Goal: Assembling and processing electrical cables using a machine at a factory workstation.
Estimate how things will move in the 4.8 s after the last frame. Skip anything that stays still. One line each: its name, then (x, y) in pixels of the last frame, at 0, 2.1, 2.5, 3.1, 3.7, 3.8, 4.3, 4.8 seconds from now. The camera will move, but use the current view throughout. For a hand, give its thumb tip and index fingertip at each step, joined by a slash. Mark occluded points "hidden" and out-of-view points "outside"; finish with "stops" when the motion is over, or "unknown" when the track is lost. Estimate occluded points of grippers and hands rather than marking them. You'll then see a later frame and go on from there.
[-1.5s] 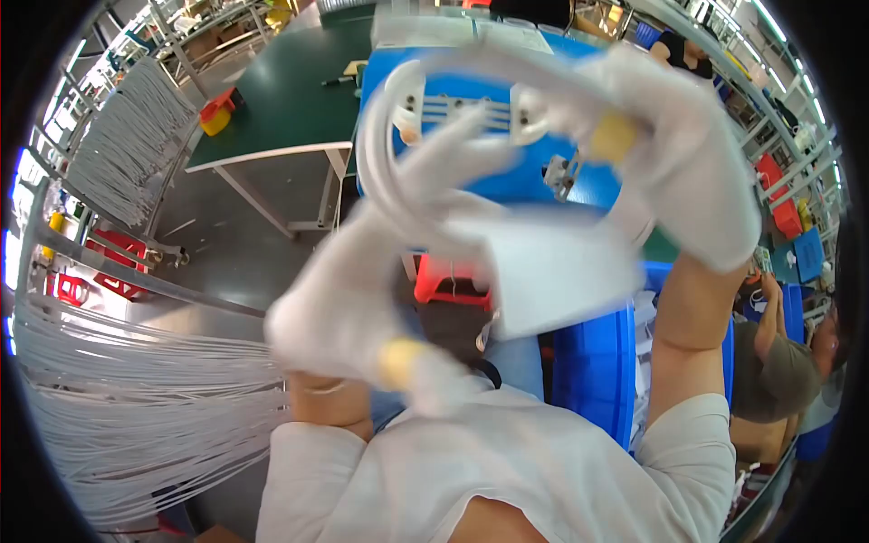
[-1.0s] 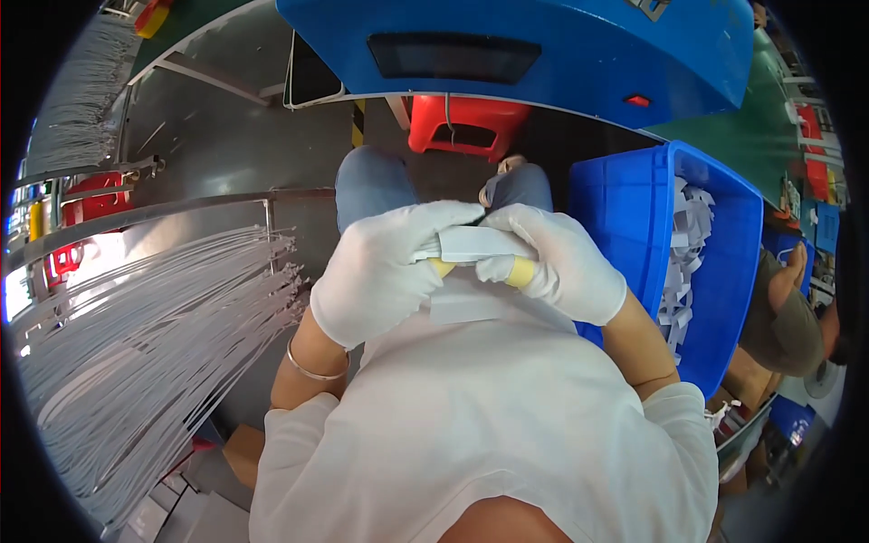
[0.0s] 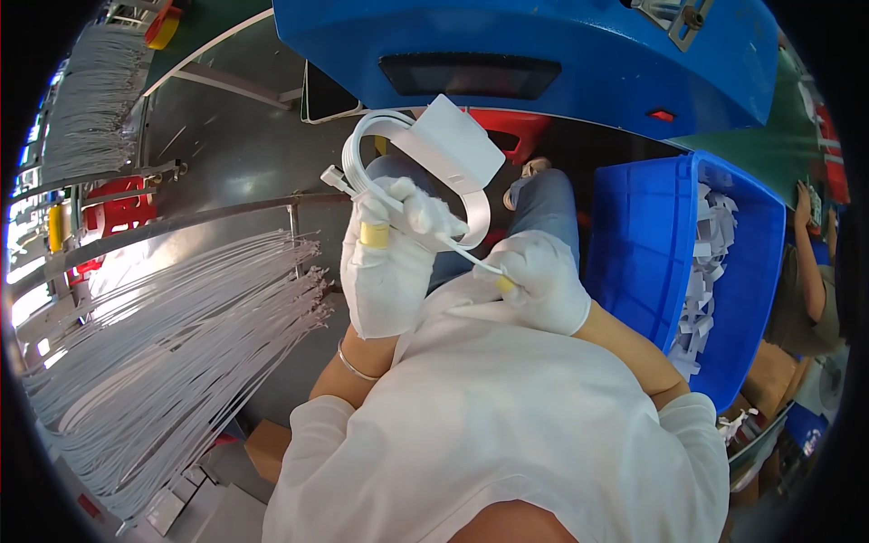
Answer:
coiled white cable in paper sleeve: (421, 170) (786, 232) (792, 152) stops
white cable: hidden (746, 75) (746, 75) (746, 75) (746, 75) (746, 75) (746, 75) (718, 56)
left hand: (366, 206)/(405, 187) (474, 203)/(476, 188) (464, 204)/(463, 192) (728, 191)/(755, 135) unknown
right hand: (495, 277)/(491, 269) (819, 273)/(818, 255) (751, 203)/(749, 207) (811, 205)/(814, 178) unknown

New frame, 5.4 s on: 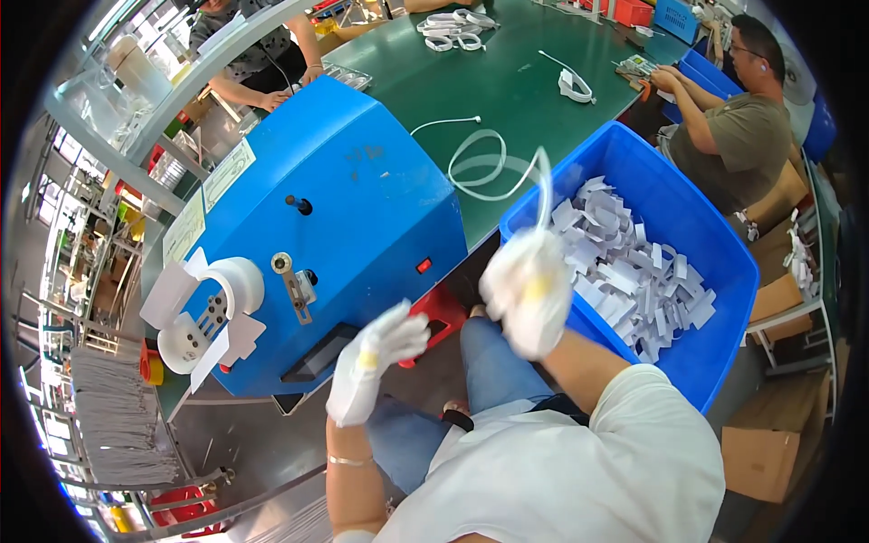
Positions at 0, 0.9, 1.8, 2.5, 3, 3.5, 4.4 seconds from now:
white cable: (496, 166) (457, 382) (423, 443) (214, 532) (297, 532) (315, 505) (293, 369)
left hand: (370, 335)/(402, 311) (358, 503)/(361, 501) (256, 542)/(247, 522) outside outside (305, 511)/(245, 458) (195, 365)/(202, 363)
right hand: (508, 266)/(493, 266) (566, 181)/(522, 183) (452, 374)/(439, 355) (40, 306)/(50, 314) (36, 191)/(36, 223) (249, 382)/(246, 373) (440, 245)/(450, 253)

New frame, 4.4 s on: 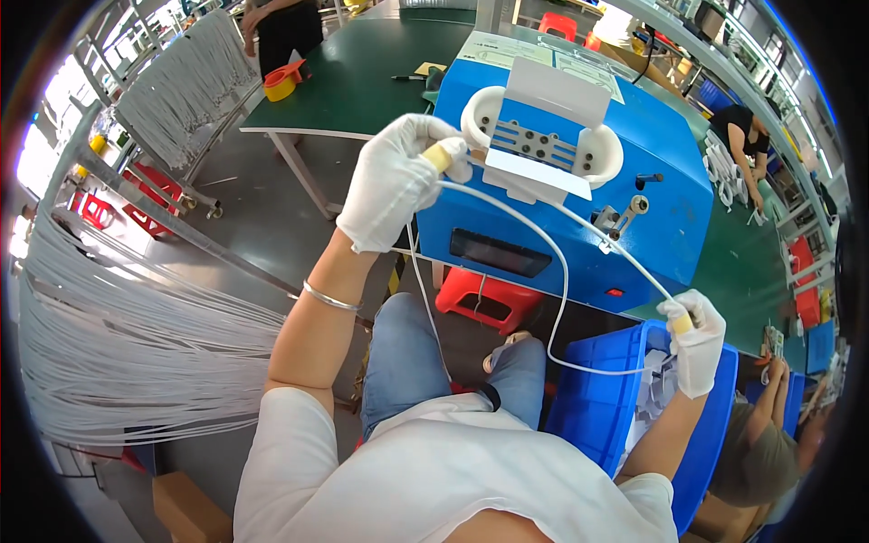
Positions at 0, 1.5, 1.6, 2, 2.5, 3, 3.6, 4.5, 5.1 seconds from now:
white cable: (559, 258) (635, 385) (635, 389) (636, 365) (648, 350) (643, 338) (574, 176) (534, 140) (546, 132)
left hand: (457, 138)/(457, 145) (301, 360)/(312, 325) (316, 361)/(326, 329) (426, 371)/(443, 358) (476, 389)/(484, 384) (456, 389)/(463, 376) (505, 358)/(529, 346) (473, 70)/(494, 69) (527, 103)/(534, 91)
right hand: (668, 304)/(664, 314) (735, 234)/(729, 240) (735, 239)/(730, 245) (740, 273)/(736, 280) (709, 264)/(705, 274) (682, 245)/(675, 258) (670, 226)/(666, 228) (598, 85)/(591, 68) (572, 89)/(566, 84)

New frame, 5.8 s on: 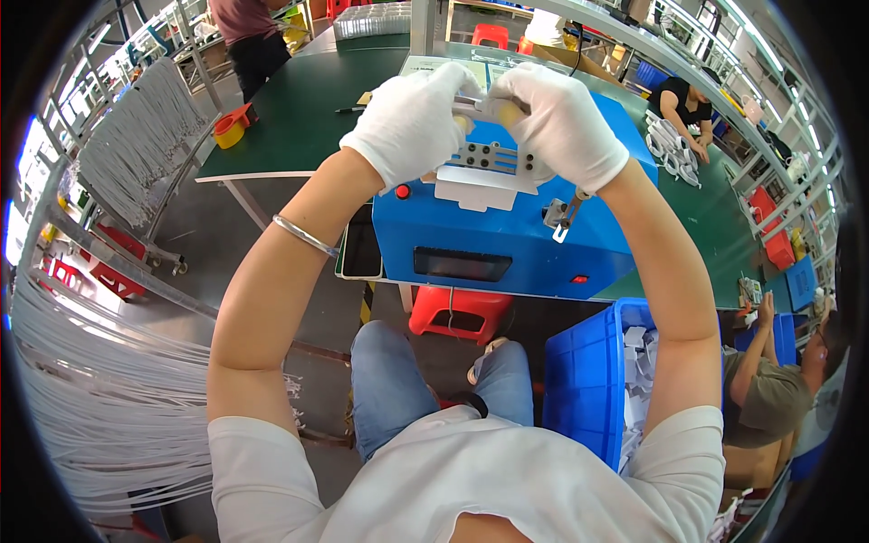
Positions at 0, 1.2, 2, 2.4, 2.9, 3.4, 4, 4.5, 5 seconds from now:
white paper cable sleeve: (482, 152) (478, 156) (674, 233) stops
white cable: (482, 143) (470, 144) (672, 239) stops
white paper cable sleeve: hidden hidden hidden hidden (672, 326) (573, 295) (487, 143) (466, 139) (486, 146)
left hand: (458, 124)/(467, 97) (431, 191)/(456, 195) (392, 301)/(381, 257) (368, 282)/(358, 254) (457, 295)/(459, 275) (529, 260)/(532, 243) (413, 104)/(411, 89) (454, 189)/(466, 198) (103, 309)/(88, 325)
right hand: (496, 110)/(496, 99) (508, 137)/(496, 121) (671, 326)/(673, 322) (613, 407)/(613, 396) (665, 344)/(659, 350) (545, 290)/(520, 290) (553, 144)/(549, 125) (523, 112)/(514, 91) (598, 147)/(584, 133)

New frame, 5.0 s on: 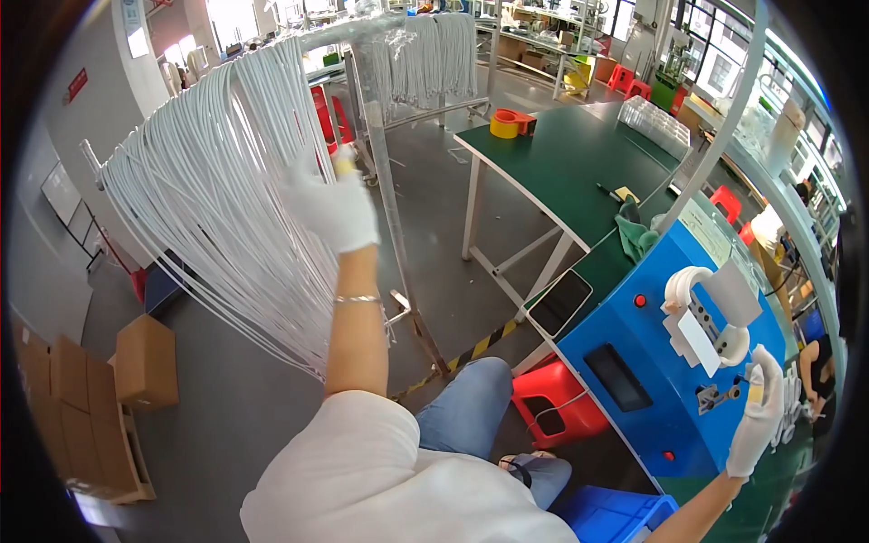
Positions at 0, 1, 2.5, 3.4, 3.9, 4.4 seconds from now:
white cable: hidden (404, 118) (659, 415) (642, 487) (657, 493) outside
left hand: (358, 148)/(330, 142) (429, 160)/(456, 171) (670, 362)/(661, 361) (669, 289)/(662, 281) (600, 276)/(606, 254) (575, 421)/(583, 419)
right hand: (762, 369)/(761, 353) (713, 375)/(709, 369) (672, 474)/(664, 473) (764, 468)/(762, 468) (778, 444)/(774, 445) (754, 485)/(750, 487)

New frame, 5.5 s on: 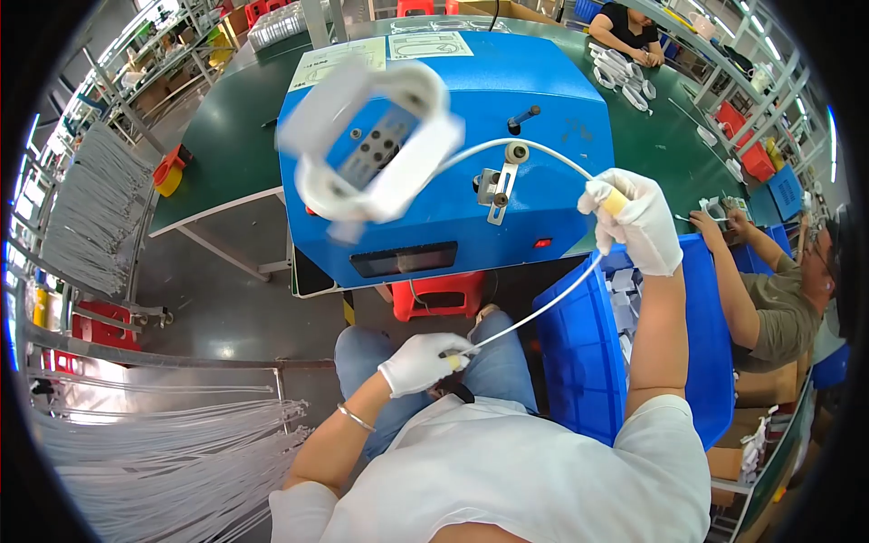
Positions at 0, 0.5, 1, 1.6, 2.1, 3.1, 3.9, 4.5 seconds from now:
white paper cable sleeve: (369, 143) (369, 143) (369, 143) (372, 148) (376, 143) (377, 144) (379, 140) (552, 105)
white cable: (577, 282) (458, 149) (377, 134) (373, 134) (385, 129) (385, 131) (371, 130) (568, 95)
left hand: (460, 363)/(470, 351) (355, 275)/(381, 243) (344, 67)/(371, 62) (320, 105)/(328, 85) (333, 101)/(332, 72) (343, 108)/(337, 93) (301, 190)/(299, 161) (415, 410)/(388, 242)
right hand: (594, 176)/(592, 198) (563, 112)/(560, 107) (395, 17)/(385, 4) (413, 105)/(404, 91) (374, 71)/(374, 69) (401, 92)/(384, 81) (405, 120)/(386, 89) (600, 105)/(582, 92)

